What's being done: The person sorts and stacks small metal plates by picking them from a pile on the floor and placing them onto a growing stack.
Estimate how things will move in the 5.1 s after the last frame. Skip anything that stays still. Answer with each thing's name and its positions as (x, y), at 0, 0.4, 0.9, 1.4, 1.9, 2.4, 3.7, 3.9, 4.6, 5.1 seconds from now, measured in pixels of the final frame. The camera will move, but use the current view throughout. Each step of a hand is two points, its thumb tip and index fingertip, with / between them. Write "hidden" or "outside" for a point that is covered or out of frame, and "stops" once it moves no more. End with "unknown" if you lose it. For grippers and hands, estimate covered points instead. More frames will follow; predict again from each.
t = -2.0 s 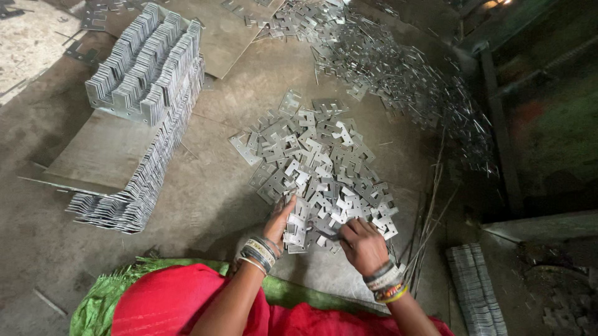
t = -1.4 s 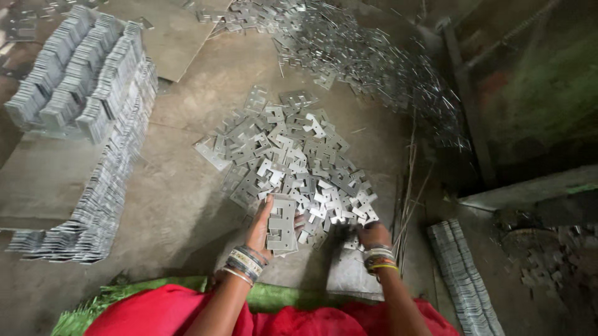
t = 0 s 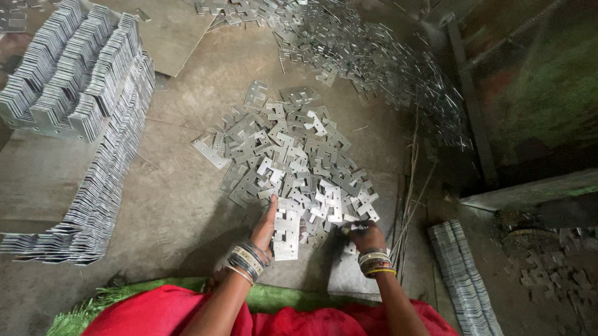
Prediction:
stack of notched metal plates: (286, 231) (288, 230) (283, 228) (282, 227) (282, 226) (281, 222) (280, 228) (282, 225) (274, 219) (270, 217)
notched metal plate: hidden hidden hidden hidden (385, 254) (369, 244) hidden hidden hidden hidden
left hand: (272, 196)/(298, 211) (286, 199)/(294, 211) (275, 195)/(294, 208) (278, 197)/(290, 210) (276, 197)/(289, 206) (264, 191)/(290, 201) (265, 193)/(284, 202) (268, 191)/(286, 203) (267, 190)/(282, 199) (273, 198)/(274, 198)
right hand: (348, 232)/(359, 225) (350, 225)/(352, 217) (337, 208)/(345, 204) (331, 210)/(342, 206) (393, 247)/(397, 242) (378, 245)/(379, 233) (331, 197)/(340, 193) (334, 197)/(336, 192) (307, 203)/(317, 198) (313, 212)/(315, 208)

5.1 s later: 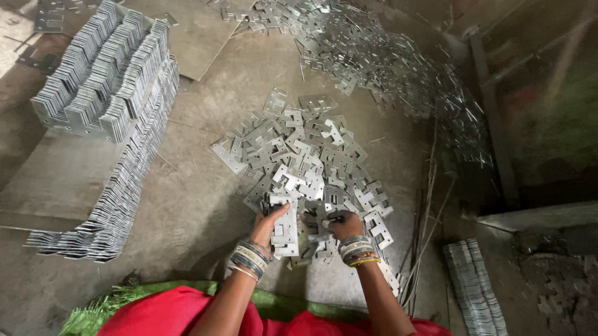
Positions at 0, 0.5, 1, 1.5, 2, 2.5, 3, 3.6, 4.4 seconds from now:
stack of notched metal plates: (284, 226) (283, 225) (287, 224) (278, 222) (277, 221) (286, 221) (275, 216) (275, 220) (285, 223)
left hand: (287, 207)/(288, 207) (259, 191)/(287, 199) (272, 192)/(289, 201) (265, 190)/(283, 198) (269, 194)/(282, 199) (283, 204)/(289, 202) (273, 199)/(285, 203) (257, 190)/(283, 196) (273, 200)/(287, 201)
right hand: (325, 222)/(327, 219) (306, 243)/(312, 219) (321, 211)/(326, 203) (325, 207)/(331, 197) (308, 237)/(310, 230) (306, 248)/(312, 240) (326, 230)/(326, 219) (314, 241)/(312, 238) (344, 231)/(336, 215)

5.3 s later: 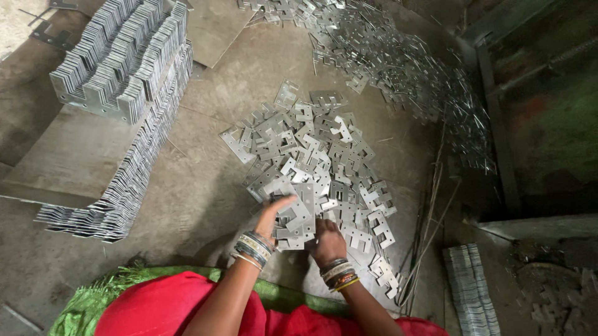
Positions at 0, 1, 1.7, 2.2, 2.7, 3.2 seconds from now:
left hand: (288, 197)/(293, 194) (284, 189)/(296, 193) (285, 189)/(298, 189) (290, 193)/(298, 191) (288, 195)/(300, 197) (273, 194)/(288, 192)
right hand: (310, 241)/(321, 219) (324, 230)/(326, 213) (364, 236)/(364, 218) (362, 230)/(366, 224) (323, 252)/(328, 240) (342, 233)/(347, 226)

